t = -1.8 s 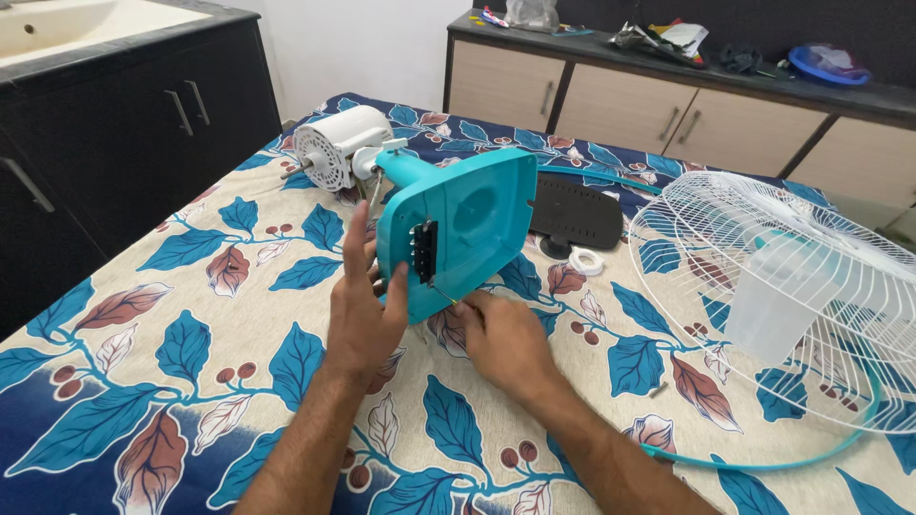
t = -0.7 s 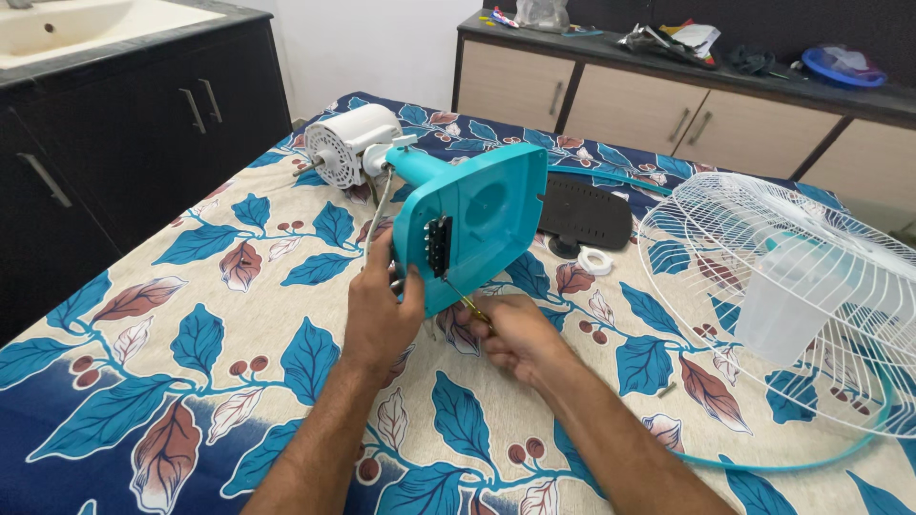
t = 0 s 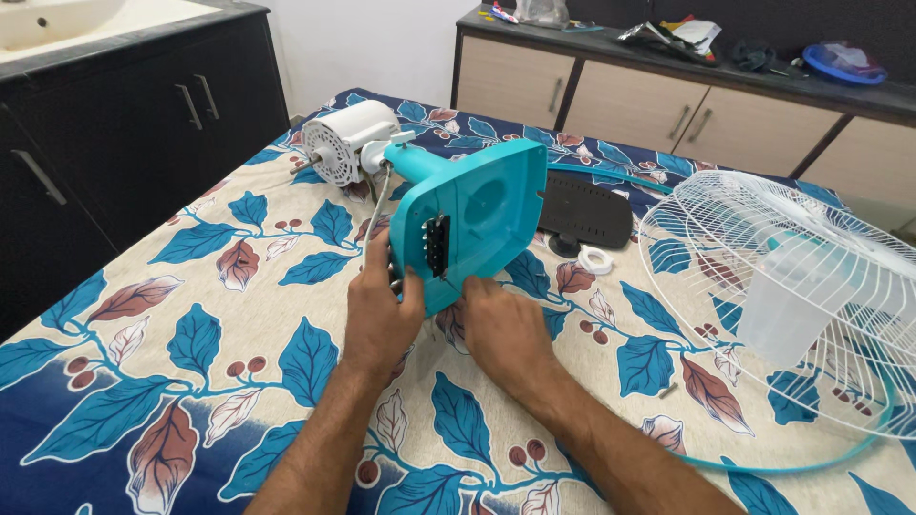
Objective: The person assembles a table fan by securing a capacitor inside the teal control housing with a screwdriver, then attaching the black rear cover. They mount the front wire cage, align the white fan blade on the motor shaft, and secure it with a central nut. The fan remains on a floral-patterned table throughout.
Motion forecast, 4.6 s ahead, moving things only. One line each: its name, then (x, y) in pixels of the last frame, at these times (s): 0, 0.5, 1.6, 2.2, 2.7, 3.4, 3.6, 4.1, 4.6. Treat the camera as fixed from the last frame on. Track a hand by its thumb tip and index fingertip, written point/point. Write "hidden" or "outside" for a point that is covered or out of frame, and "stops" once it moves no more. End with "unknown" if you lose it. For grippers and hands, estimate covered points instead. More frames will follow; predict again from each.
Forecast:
yellow-handled screwdriver: (461, 292) (463, 293) (492, 324) (488, 298) (468, 303) (476, 302) (466, 296) stops
left hand: (411, 266)/(399, 225) (414, 265)/(402, 224) (454, 316)/(459, 277) (444, 272)/(434, 256) (415, 256)/(402, 234) (414, 258)/(401, 236) stops
right hand: (464, 297)/(473, 298) (462, 296)/(467, 297) (463, 290)/(466, 304) (485, 309)/(494, 299) (477, 296)/(468, 328) (486, 287)/(472, 318) (477, 302)/(489, 319) (474, 300)/(478, 309) (463, 298)/(466, 320)

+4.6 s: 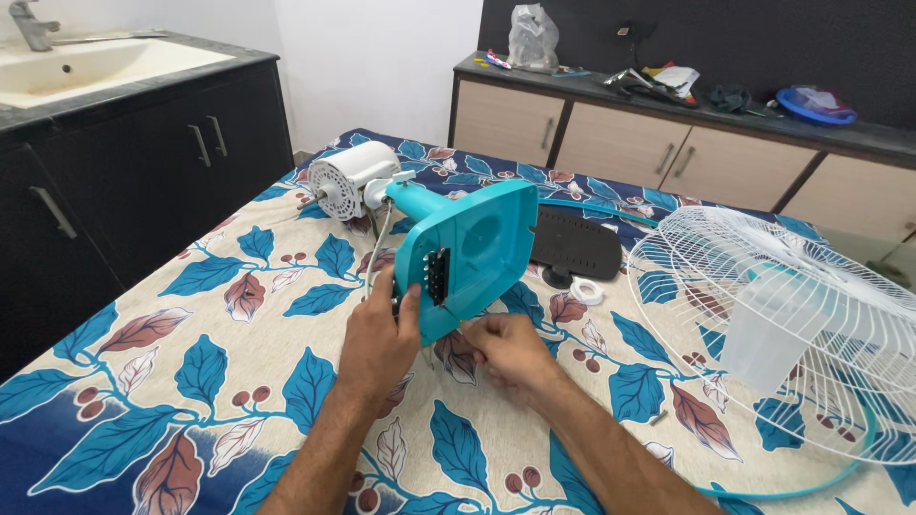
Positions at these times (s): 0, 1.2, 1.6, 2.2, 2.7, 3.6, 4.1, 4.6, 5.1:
teal fan base with white motor: (455, 245) (457, 251) (446, 251) (437, 256) (445, 255) (357, 231) (374, 232) (391, 241) (423, 262)
yellow-handled screwdriver: (462, 323) (549, 306) (574, 285) (591, 283) (542, 275) (560, 260) (463, 302) (532, 269) (502, 262)
white cylindrical capacitor with wires: hidden hidden hidden hidden hidden (435, 299) (440, 303) (516, 269) (484, 270)
left hand: (414, 292)/(403, 270) (409, 289)/(402, 278) (400, 278)/(388, 285) (372, 275)/(375, 290) (328, 267)/(387, 265) (269, 263)/(292, 251) (286, 261)/(312, 252) (309, 260)/(337, 263) (362, 278)/(370, 289)
right hand: (461, 324)/(464, 346) (539, 316)/(539, 300) (563, 292)/(569, 291) (577, 288)/(585, 294) (531, 282)/(534, 271) (552, 266)/(539, 268) (459, 319)/(453, 287) (508, 273)/(523, 271) (482, 272)/(482, 267)

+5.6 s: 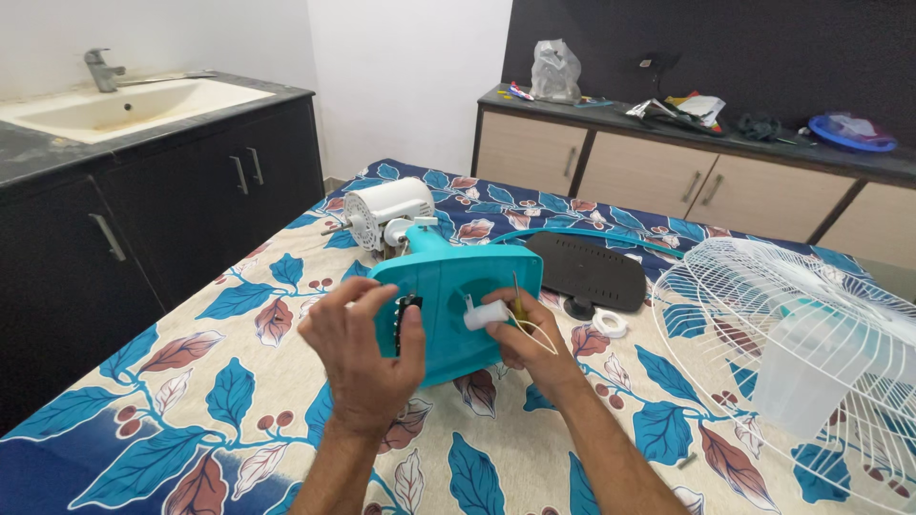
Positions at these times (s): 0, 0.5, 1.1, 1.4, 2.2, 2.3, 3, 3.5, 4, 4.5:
yellow-handled screwdriver: (518, 306) (512, 306) (513, 324) (527, 314) (509, 319) (503, 324) (511, 314) (505, 309) (509, 312) (606, 271)
white cylindrical capacitor with wires: (485, 315) (485, 329) (496, 353) (519, 349) (482, 329) (477, 330) (470, 319) (467, 316) (474, 314) (475, 309)
left hand: (415, 312)/(387, 287) (485, 347)/(471, 323) (496, 373)/(485, 368) (499, 381)/(484, 386) (476, 355)/(466, 350) (475, 350)/(467, 336) (473, 330)/(452, 320) (475, 329)/(455, 317) (479, 326)/(468, 310) (478, 326)/(460, 308)
right hand: (492, 325)/(486, 307) (504, 305)/(496, 329) (494, 328)/(490, 342) (508, 320)/(520, 350) (484, 329)/(479, 320) (477, 329)/(471, 320) (484, 313)/(491, 308) (484, 308)/(476, 298) (480, 306)/(480, 291) (579, 282)/(578, 283)

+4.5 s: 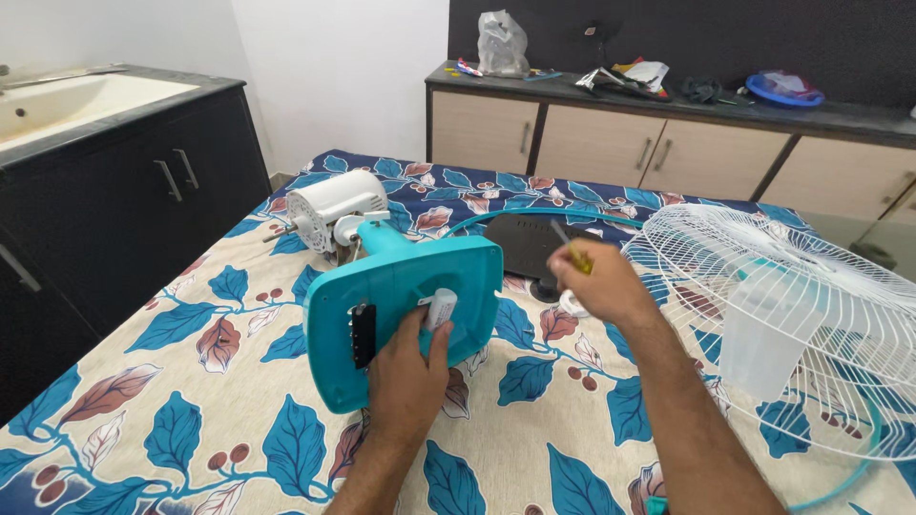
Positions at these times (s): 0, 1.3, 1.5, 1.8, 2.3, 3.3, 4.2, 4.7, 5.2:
yellow-handled screwdriver: (575, 253) (499, 301) (497, 303) (493, 305) (491, 300) (466, 294) stops
white cylindrical capacitor with wires: (441, 308) (452, 318) (453, 320) (457, 324) (462, 325) (438, 319) stops
left hand: (446, 325)/(426, 306) (459, 335)/(448, 306) (462, 337)/(452, 308) (464, 338)/(456, 308) (466, 342)/(458, 311) (452, 331)/(434, 310) (453, 334)/(434, 317) (455, 332)/(435, 312) (454, 329)/(436, 310)
right hand: (548, 267)/(548, 268) (470, 309)/(467, 302) (466, 312)/(465, 305) (467, 315)/(464, 307) (467, 307)/(468, 300) (441, 308)/(441, 301) stops

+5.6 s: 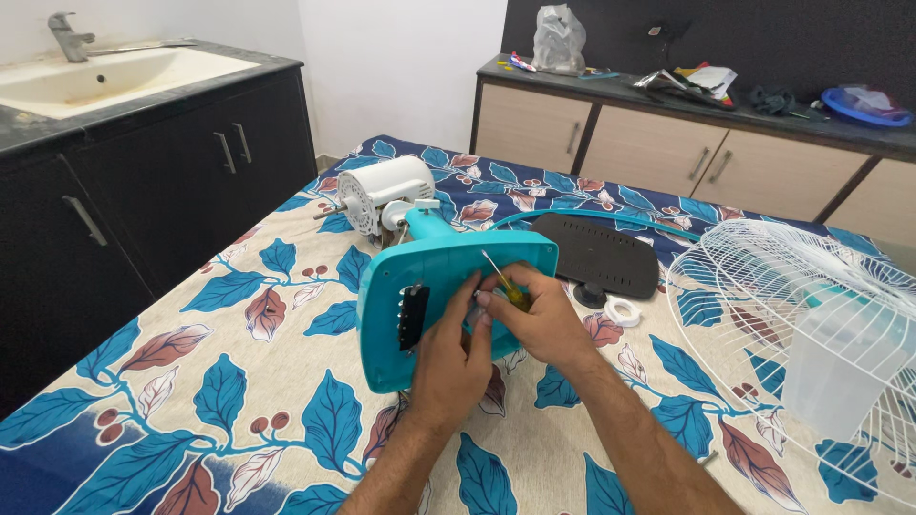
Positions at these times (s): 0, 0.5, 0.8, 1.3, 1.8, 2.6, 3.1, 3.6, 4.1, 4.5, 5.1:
yellow-handled screwdriver: (511, 289) (507, 286) (509, 285) (514, 307) (508, 308) (507, 308) (501, 310) (510, 318) (497, 307) (499, 306) (511, 323)
left hand: (486, 319)/(475, 277) (467, 301)/(475, 280) stops
right hand: (482, 299)/(482, 293) (479, 296)/(489, 296) (484, 292)/(490, 294) (518, 315)/(517, 319) (511, 315)/(512, 328) (513, 309)/(522, 318) (506, 323)/(524, 332) (501, 320)/(521, 317) (504, 314)/(523, 329) (510, 315)/(526, 338) (494, 325)/(518, 317)

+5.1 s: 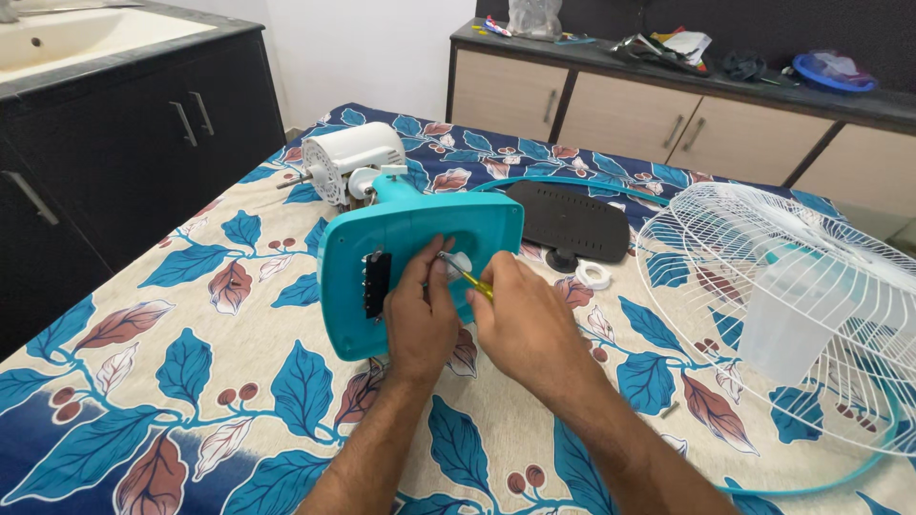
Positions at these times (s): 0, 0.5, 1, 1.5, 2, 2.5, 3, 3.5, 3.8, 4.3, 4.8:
yellow-handled screwdriver: (481, 286) (482, 281) (467, 273) (465, 274) (460, 273) (467, 276) (475, 281) (463, 272) (479, 285) (465, 283) (457, 273)
white cylindrical capacitor with wires: (458, 265) (457, 266) (458, 263) (457, 264) (453, 261) (452, 260) (453, 260) (448, 259) (457, 259) (442, 274) (442, 274)
left hand: (439, 262)/(440, 238) (441, 264)/(440, 236) (441, 267)/(443, 242) (441, 266)/(439, 237) (434, 268)/(440, 237) (436, 266)/(441, 238) (440, 266)/(444, 235) (436, 272)/(440, 237) (450, 273)/(439, 238) (424, 254)/(404, 228) (404, 237)/(400, 222)
right hand: (463, 288)/(488, 281) (472, 279)/(490, 289) (476, 275)/(491, 303) (473, 274)/(480, 301) (469, 278)/(486, 304) (462, 291)/(479, 288) (465, 285)/(476, 290) (473, 278)/(464, 298) (467, 284)/(477, 283) (464, 294)/(482, 288) (459, 273)/(464, 283)

